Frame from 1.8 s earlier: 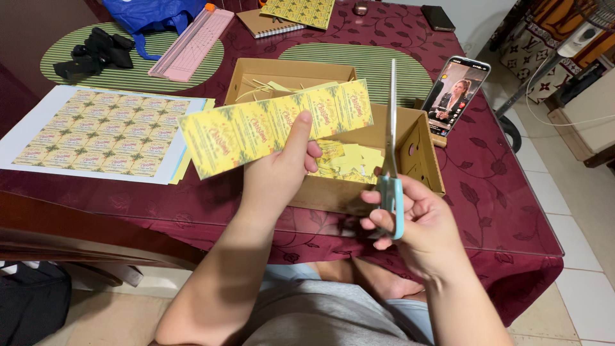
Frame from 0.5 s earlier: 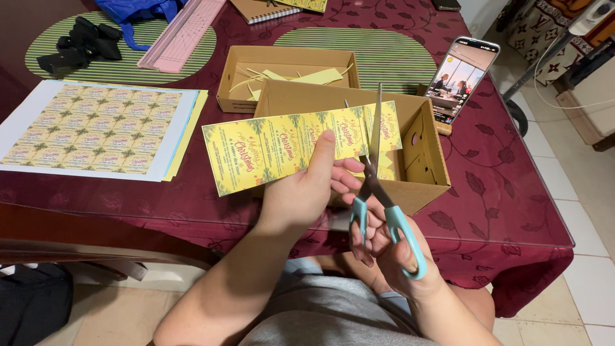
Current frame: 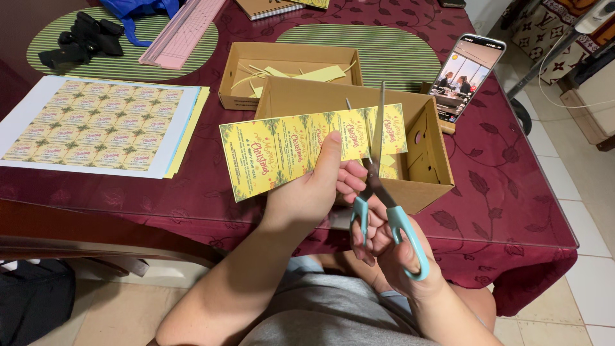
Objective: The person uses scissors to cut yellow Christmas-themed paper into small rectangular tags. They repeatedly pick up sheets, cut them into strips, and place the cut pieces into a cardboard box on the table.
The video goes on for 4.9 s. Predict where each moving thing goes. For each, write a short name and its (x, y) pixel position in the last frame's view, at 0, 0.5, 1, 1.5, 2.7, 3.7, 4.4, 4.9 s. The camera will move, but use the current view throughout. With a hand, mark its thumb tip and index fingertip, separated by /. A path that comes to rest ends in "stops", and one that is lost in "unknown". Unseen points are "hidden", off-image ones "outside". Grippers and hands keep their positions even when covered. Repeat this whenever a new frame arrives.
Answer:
scissors with light blue handles: (375, 185) (376, 184) (376, 184) (373, 186) (369, 187) (409, 121) (365, 184) (360, 183)
yellow strip of Christmas tags: (313, 148) (318, 149) (317, 149) (312, 149) (311, 147) (303, 150) (286, 127) (315, 135)
left hand: (335, 136)/(354, 156) (337, 137)/(356, 159) (338, 136)/(357, 166) (337, 138)/(356, 168) (336, 139)/(355, 159) (324, 148)/(329, 179) (304, 122)/(318, 155) (328, 136)/(330, 184)
right hand: (415, 249)/(351, 201) (416, 250)/(354, 199) (413, 248)/(354, 201) (394, 238)/(353, 202) (371, 227)/(352, 207) (378, 161)/(380, 136) (384, 236)/(346, 206) (389, 231)/(342, 207)

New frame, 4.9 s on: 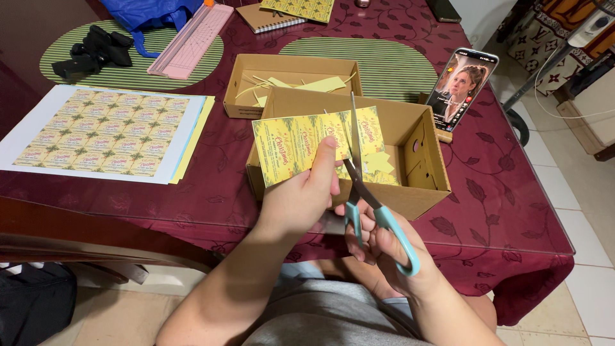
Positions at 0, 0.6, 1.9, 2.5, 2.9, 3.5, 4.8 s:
scissors with light blue handles: (360, 188) (362, 188) (361, 188) (359, 186) (357, 187) (356, 186) (378, 188)
yellow strip of Christmas tags: (316, 142) (320, 145) (321, 147) (319, 146) (317, 146) (305, 149) (311, 136)
left hand: (329, 143)/(331, 190) (335, 145)/(346, 176) (335, 149)/(345, 178) (333, 147)/(342, 176) (332, 146)/(342, 172) (332, 148)/(341, 175) (314, 147)/(321, 157)
right hand: (388, 235)/(343, 212) (390, 235)/(342, 211) (385, 228)/(340, 212) (370, 225)/(343, 215) (365, 224)/(344, 218) (356, 225)/(343, 220) (399, 240)/(353, 206)

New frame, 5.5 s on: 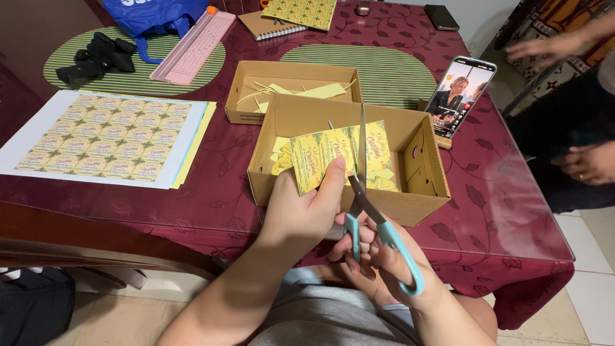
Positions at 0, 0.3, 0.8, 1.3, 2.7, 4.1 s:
scissors with light blue handles: (362, 199) (362, 199) (362, 198) (363, 197) (360, 197) (383, 192)
yellow strip of Christmas tags: (339, 154) (338, 155) (338, 155) (338, 152) (337, 154) (330, 139)
left hand: (340, 164)/(346, 181) (340, 165)/(346, 179) (339, 165)/(346, 180) (340, 163)/(346, 182) (340, 163)/(345, 179) (314, 150)/(322, 173)
right hand: (391, 253)/(343, 219) (391, 254)/(341, 218) (390, 253)/(340, 217) (380, 242)/(346, 223) (364, 239)/(347, 231) (405, 235)/(356, 210)

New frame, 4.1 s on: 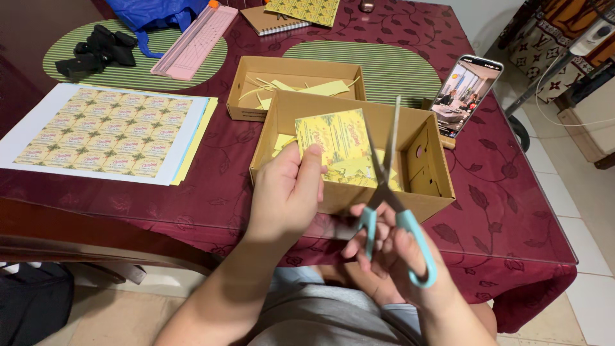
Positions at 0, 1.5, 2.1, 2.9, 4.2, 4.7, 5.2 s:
scissors with light blue handles: (384, 192) (362, 201) (363, 201) (361, 201) (359, 200) (384, 182) (410, 142)
yellow strip of Christmas tags: (332, 137) (352, 152) (353, 152) (350, 149) (350, 151) (343, 125) hidden
left hand: (316, 149)/(323, 172) (337, 164)/(344, 187) (340, 164)/(344, 186) (337, 162)/(339, 188) (337, 161)/(341, 186) (340, 135)/(315, 156) (323, 146)/(314, 152)
right hand: (406, 235)/(357, 209) (387, 258)/(342, 223) (388, 257)/(345, 223) (375, 245)/(342, 226) (358, 240)/(344, 232) (401, 207)/(364, 213) (412, 173)/(394, 172)

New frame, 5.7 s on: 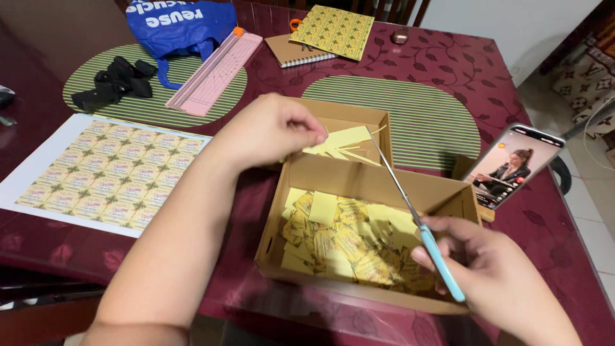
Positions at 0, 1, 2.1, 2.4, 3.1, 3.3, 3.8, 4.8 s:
scissors with light blue handles: (415, 217) (417, 224) (426, 211) (405, 225) (397, 214) (405, 206) (396, 219) (358, 211)
deep cardboard box: (370, 231) (370, 231) (370, 231) (374, 246) (357, 222) (361, 221) (365, 225) (325, 91)
wide plain yellow paper scrap: (338, 138) (339, 129) (307, 154) stops
left hand: (313, 142)/(316, 141) (337, 133)/(337, 127) (327, 117)/(318, 96) (294, 190)/(296, 177) (291, 149)/(292, 142) (300, 155)/(289, 132) (312, 275)/(317, 272) (286, 116)/(287, 99)
right hand: (419, 261)/(423, 230) (424, 278)/(429, 239) (433, 259)/(432, 221) (419, 277)/(426, 239) (410, 262)/(428, 224) (414, 254)/(431, 215) (411, 263)/(423, 220) (383, 236)/(370, 204)

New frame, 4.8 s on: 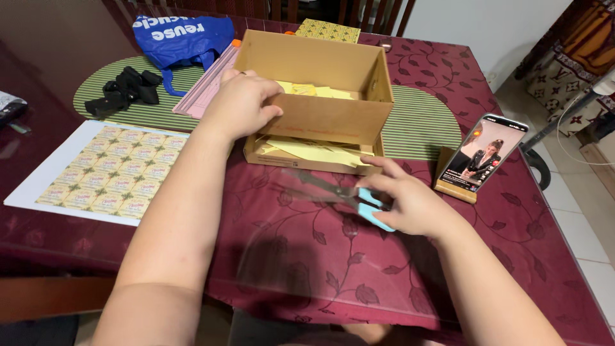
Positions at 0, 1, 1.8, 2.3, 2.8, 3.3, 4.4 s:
scissors with light blue handles: (348, 196) (325, 229) (346, 261) (356, 243) (332, 235) (328, 231) (256, 127)
deep cardboard box: (312, 88) (357, 91) (362, 106) stops
shallow cardboard box lid: (313, 152) (326, 174) (346, 201) (351, 208) stops
stack of printed Christmas tag sheets: (111, 171) (111, 171) (111, 171) (111, 171) (117, 175) (117, 175) (144, 173)
yellow paper sheet: (202, 172) (202, 172) (202, 172) (202, 172) (202, 172) (213, 147) (57, 164)
left hand: (278, 113)/(278, 97) (323, 112)/(324, 100) (269, 172)/(255, 153) (211, 183)/(205, 181) (233, 158)/(218, 143) (226, 153)/(220, 149) (237, 143)/(232, 148)
right hand: (372, 217)/(358, 188) (354, 253)/(339, 220) (368, 287)/(359, 252) (371, 279)/(364, 249) (344, 266)/(341, 241) (339, 262)/(335, 237) (240, 136)/(246, 138)

